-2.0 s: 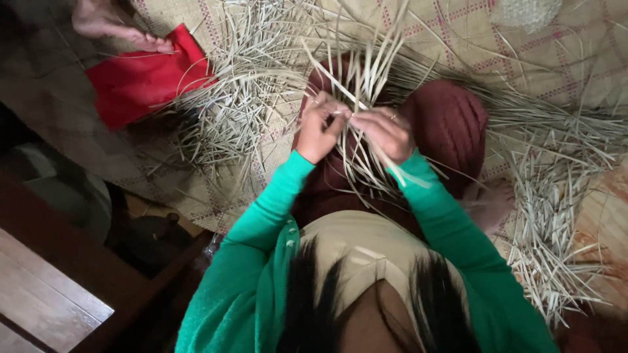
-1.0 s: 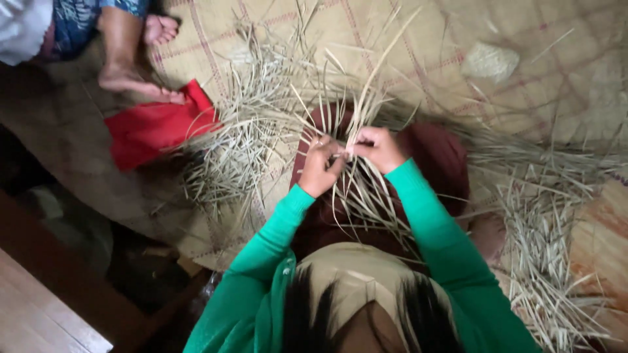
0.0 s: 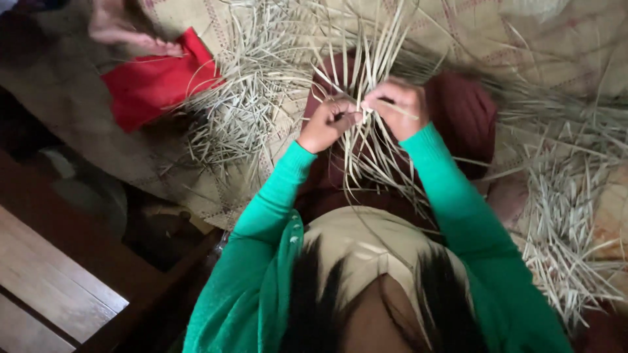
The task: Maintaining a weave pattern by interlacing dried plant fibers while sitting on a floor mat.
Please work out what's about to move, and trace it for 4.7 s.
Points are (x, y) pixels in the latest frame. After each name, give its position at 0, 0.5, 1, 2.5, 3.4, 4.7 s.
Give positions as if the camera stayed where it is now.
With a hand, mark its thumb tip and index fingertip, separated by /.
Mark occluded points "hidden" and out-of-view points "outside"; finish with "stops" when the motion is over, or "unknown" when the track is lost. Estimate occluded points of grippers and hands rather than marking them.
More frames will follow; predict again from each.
left hand: (361, 116)/(357, 121) (359, 111)/(353, 117) (358, 114)/(354, 117) (347, 112)/(343, 105) (352, 114)/(356, 112) (358, 120)/(357, 123)
right hand: (363, 100)/(368, 101) (367, 102)/(378, 101) (361, 119)/(361, 122) (361, 118)/(363, 105) (357, 114)/(357, 104) (361, 100)/(365, 95)

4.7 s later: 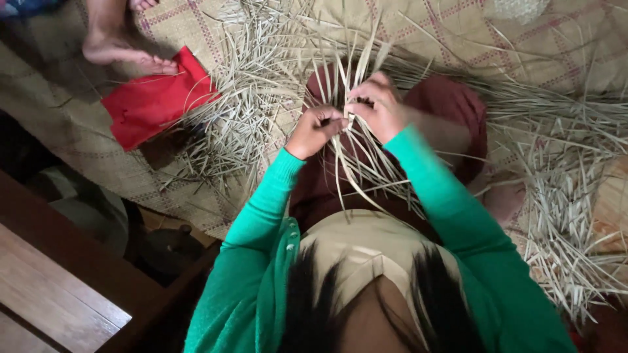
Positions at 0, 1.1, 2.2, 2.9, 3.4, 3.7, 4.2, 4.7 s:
partly woven bundle of dried fiber strips: (350, 122) (350, 114) (335, 117) (341, 115) (349, 121) (349, 119) (344, 123) (346, 117)
left hand: (346, 124)/(345, 128) (347, 117)/(346, 116) (320, 95)/(325, 96) (337, 111)/(335, 113) (342, 120)/(347, 123) (340, 122)/(345, 127) (340, 121)/(343, 125) (346, 124)/(346, 126)
right hand: (348, 105)/(352, 101) (360, 112)/(353, 111) (344, 112)/(345, 111) (348, 114)/(342, 104) (349, 116)/(351, 108) (349, 116)/(358, 112) (348, 130)/(342, 131) (346, 103)/(348, 101)

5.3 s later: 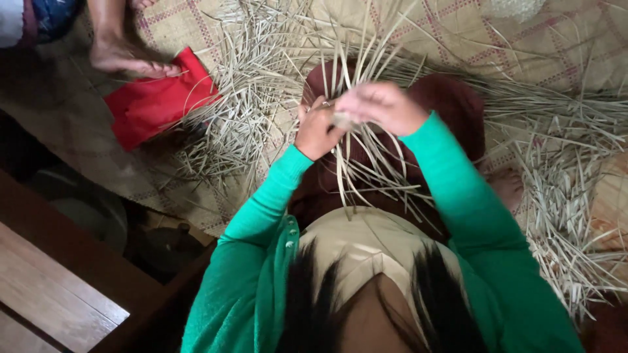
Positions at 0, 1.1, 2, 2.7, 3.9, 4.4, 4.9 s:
left hand: (348, 122)/(347, 118) (340, 106)/(343, 104) (242, 65)/(256, 58) (328, 118)/(329, 113) (332, 118)/(330, 114) (331, 125)/(336, 115) (333, 119)/(339, 112)
right hand: (354, 101)/(347, 106) (360, 131)/(353, 128) (354, 112)/(354, 110) (354, 126)/(351, 112) (356, 130)/(355, 116) (358, 133)/(369, 120) (360, 129)/(359, 111)

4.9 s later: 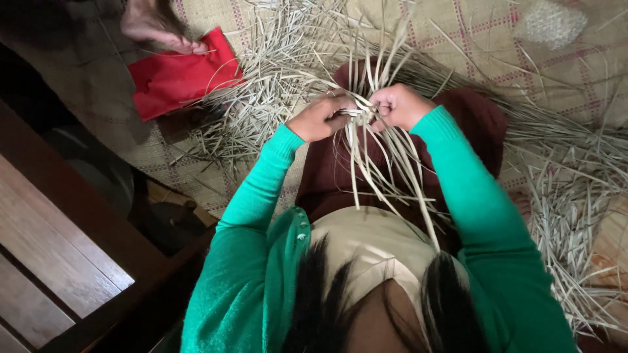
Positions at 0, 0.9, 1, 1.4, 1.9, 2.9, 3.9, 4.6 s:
partly woven bundle of dried fiber strips: (362, 115) (360, 115) (358, 117) (360, 114) (362, 116) (356, 103) (355, 110) (361, 109)
left hand: (349, 119)/(356, 112) (347, 114)/(352, 117) (343, 116)/(347, 116) (350, 117)/(349, 114) (348, 117)/(349, 115) (300, 100)/(294, 82) (352, 98)/(353, 108) (358, 103)/(356, 104)
right hand: (374, 133)/(375, 115) (370, 125)/(369, 111) (371, 125)/(371, 114) (368, 126)/(378, 122) (367, 135)/(384, 125) (357, 116)/(366, 99) (358, 118)/(358, 102) (368, 107)/(367, 107)

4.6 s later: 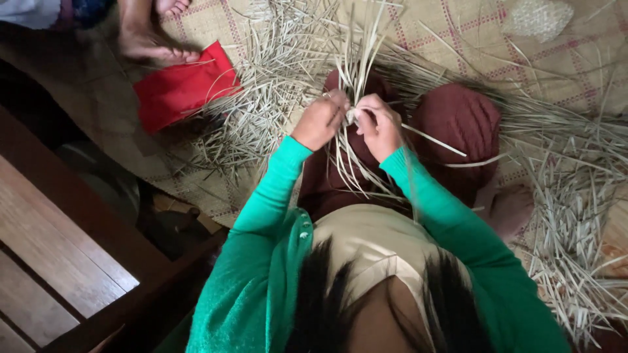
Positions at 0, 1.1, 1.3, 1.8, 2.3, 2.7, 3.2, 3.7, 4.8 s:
partly woven bundle of dried fiber strips: (350, 115) (352, 115) (351, 119) (344, 118) (349, 95) (390, 88) (357, 114) stops
left hand: (347, 109)/(346, 110) (345, 102)/(342, 107) (351, 109)/(342, 114) (338, 103)/(334, 107) (327, 71)/(329, 80) (366, 84)/(362, 79) (351, 113)/(350, 109) (354, 111)/(352, 110) (357, 109)/(347, 115)
right hand: (357, 112)/(356, 112) (360, 126)/(353, 124) (358, 141)/(350, 137) (332, 156)/(363, 96) (385, 125)/(383, 112) (437, 118)/(433, 83) (357, 189)/(375, 145) (366, 125)/(369, 117) (368, 121)/(370, 118)

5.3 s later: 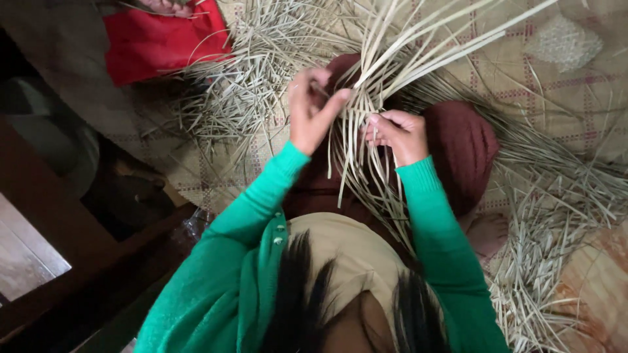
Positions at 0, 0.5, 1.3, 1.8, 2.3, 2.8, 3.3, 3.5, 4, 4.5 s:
left hand: (348, 95)/(330, 78) (326, 108)/(329, 103) (349, 117)/(344, 125) (350, 117)/(346, 123) (355, 121)/(343, 123) (359, 112)/(355, 99) (354, 112)/(351, 98) (356, 114)/(355, 106) (360, 116)/(359, 112) (327, 80)/(332, 86)
right hand: (375, 119)/(372, 122) (374, 118)/(374, 121) (372, 119)/(373, 121) (367, 120)/(367, 122) (365, 118)/(367, 119) (364, 127)/(367, 122) (364, 110)/(367, 99) (365, 113)/(364, 99) (368, 117)/(371, 110) (367, 116)/(372, 109)

